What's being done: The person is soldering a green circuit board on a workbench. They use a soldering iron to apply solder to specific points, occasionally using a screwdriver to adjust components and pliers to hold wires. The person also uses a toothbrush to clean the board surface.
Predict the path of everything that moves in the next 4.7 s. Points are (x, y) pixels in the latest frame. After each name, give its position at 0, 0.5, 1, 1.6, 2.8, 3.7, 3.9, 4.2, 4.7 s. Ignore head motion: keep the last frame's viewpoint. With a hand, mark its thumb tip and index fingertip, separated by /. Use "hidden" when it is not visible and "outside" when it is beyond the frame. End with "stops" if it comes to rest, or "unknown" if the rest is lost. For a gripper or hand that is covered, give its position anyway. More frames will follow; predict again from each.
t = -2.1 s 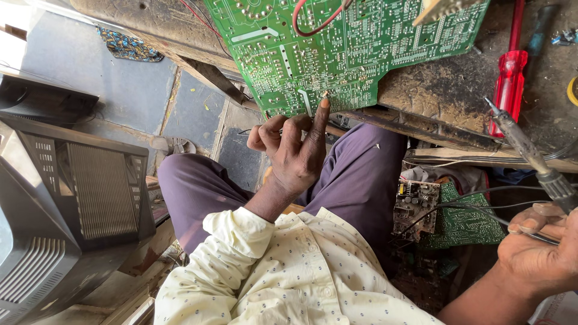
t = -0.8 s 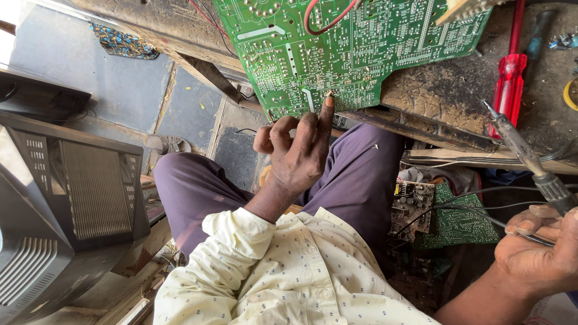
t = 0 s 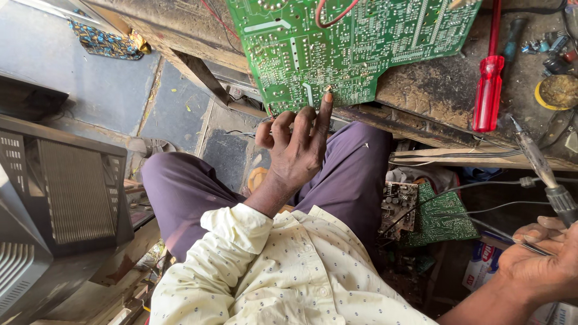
soldering iron: (545, 172) outside outside outside outside outside outside outside outside
left hand: (314, 123)/(326, 95) (390, 138)/(399, 124) (476, 46)/(501, 16) outside outside outside outside outside outside
right hand: (572, 230)/(550, 242) outside outside outside outside outside outside outside outside

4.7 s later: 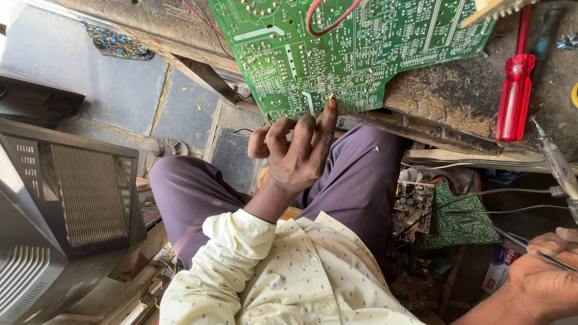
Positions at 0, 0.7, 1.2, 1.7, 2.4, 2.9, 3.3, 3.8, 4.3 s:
soldering iron: (562, 173) outside hidden hidden hidden hidden hidden hidden hidden
black power cord with white plug: hidden hidden hidden (245, 150) (251, 176) (227, 165) (243, 162) (309, 217) (306, 211)
left hand: (321, 117)/(329, 102) (311, 144)/(325, 127) (269, 168)/(260, 158) (256, 153)/(226, 127) (243, 177)/(238, 173) (143, 203)/(144, 198) (127, 189)/(137, 184) (230, 201)/(206, 170) (250, 222)/(252, 215)
right hand: outside/(548, 249) outside unknown

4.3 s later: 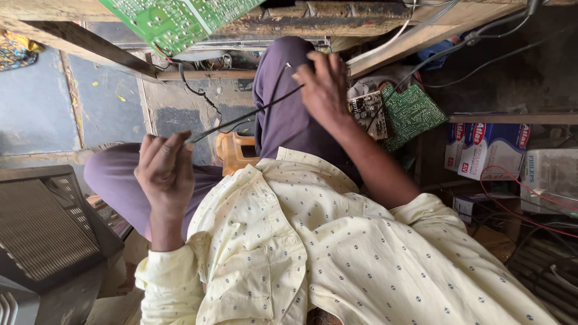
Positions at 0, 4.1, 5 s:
black power cord with white plug: (248, 115) (333, 60) outside
left hand: (192, 142)/(190, 131) (252, 141)/(246, 125) (232, 148)/(225, 136)
right hand: (292, 72)/(296, 72) (402, 37)/outside (251, 61)/outside

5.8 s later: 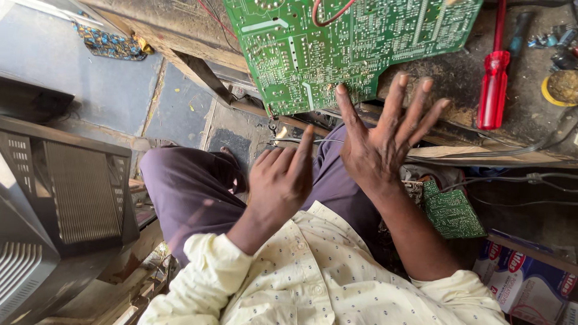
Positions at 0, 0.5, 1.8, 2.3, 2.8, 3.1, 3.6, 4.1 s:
left hand: (309, 157)/(309, 126) (329, 136)/(333, 92) (329, 128)/(333, 85) (331, 128)/(331, 85) (348, 128)/(332, 84) (343, 127)/(332, 83) (339, 128)/(333, 83) (344, 127)/(334, 83)
right hand: (361, 115)/(341, 86) (374, 109)/(347, 83) (373, 106)/(348, 83) (368, 106)/(349, 82) (357, 106)/(350, 79) (354, 106)/(350, 79) (358, 102)/(351, 78) (360, 104)/(353, 78)

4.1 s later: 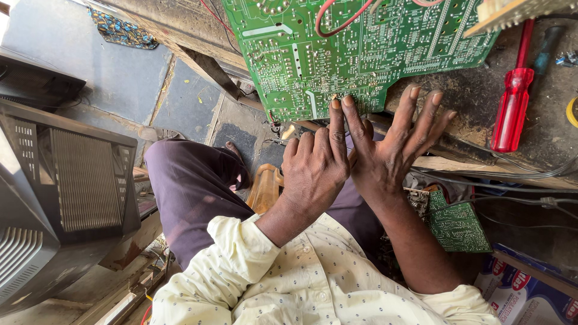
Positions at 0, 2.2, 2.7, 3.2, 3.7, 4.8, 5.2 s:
black power cord with white plug: (461, 173) (461, 173) (461, 173) (387, 202) (348, 216) (354, 214) (355, 213)
left hand: (340, 146)/(331, 100) (296, 136)/(293, 115) (301, 146)/(298, 115) (325, 150)/(317, 118) (326, 120)/(297, 104) (336, 102)/(321, 87) (336, 101)/(329, 96)

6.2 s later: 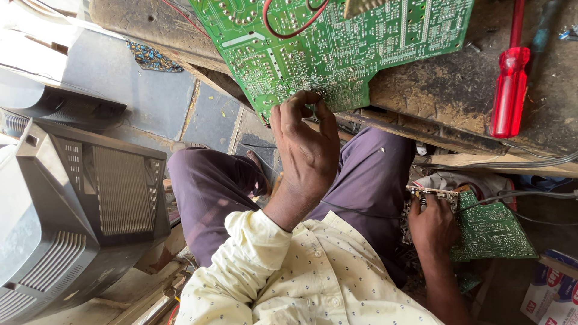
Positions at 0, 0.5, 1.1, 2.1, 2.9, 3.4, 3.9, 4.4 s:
black power cord with white plug: (366, 213) (365, 213) (358, 210) (348, 203) stops
left hand: (319, 102)/(303, 99) (316, 102)/(305, 98) (310, 132)/(313, 108) (288, 118)/(294, 106) (251, 118)/(255, 103) (263, 136)/(267, 125) (252, 142)/(255, 134) (262, 145)/(262, 136)
right hand: (414, 199)/(426, 198) (413, 200)/(425, 195) (414, 195)/(423, 191) (525, 197)/outside outside outside outside outside

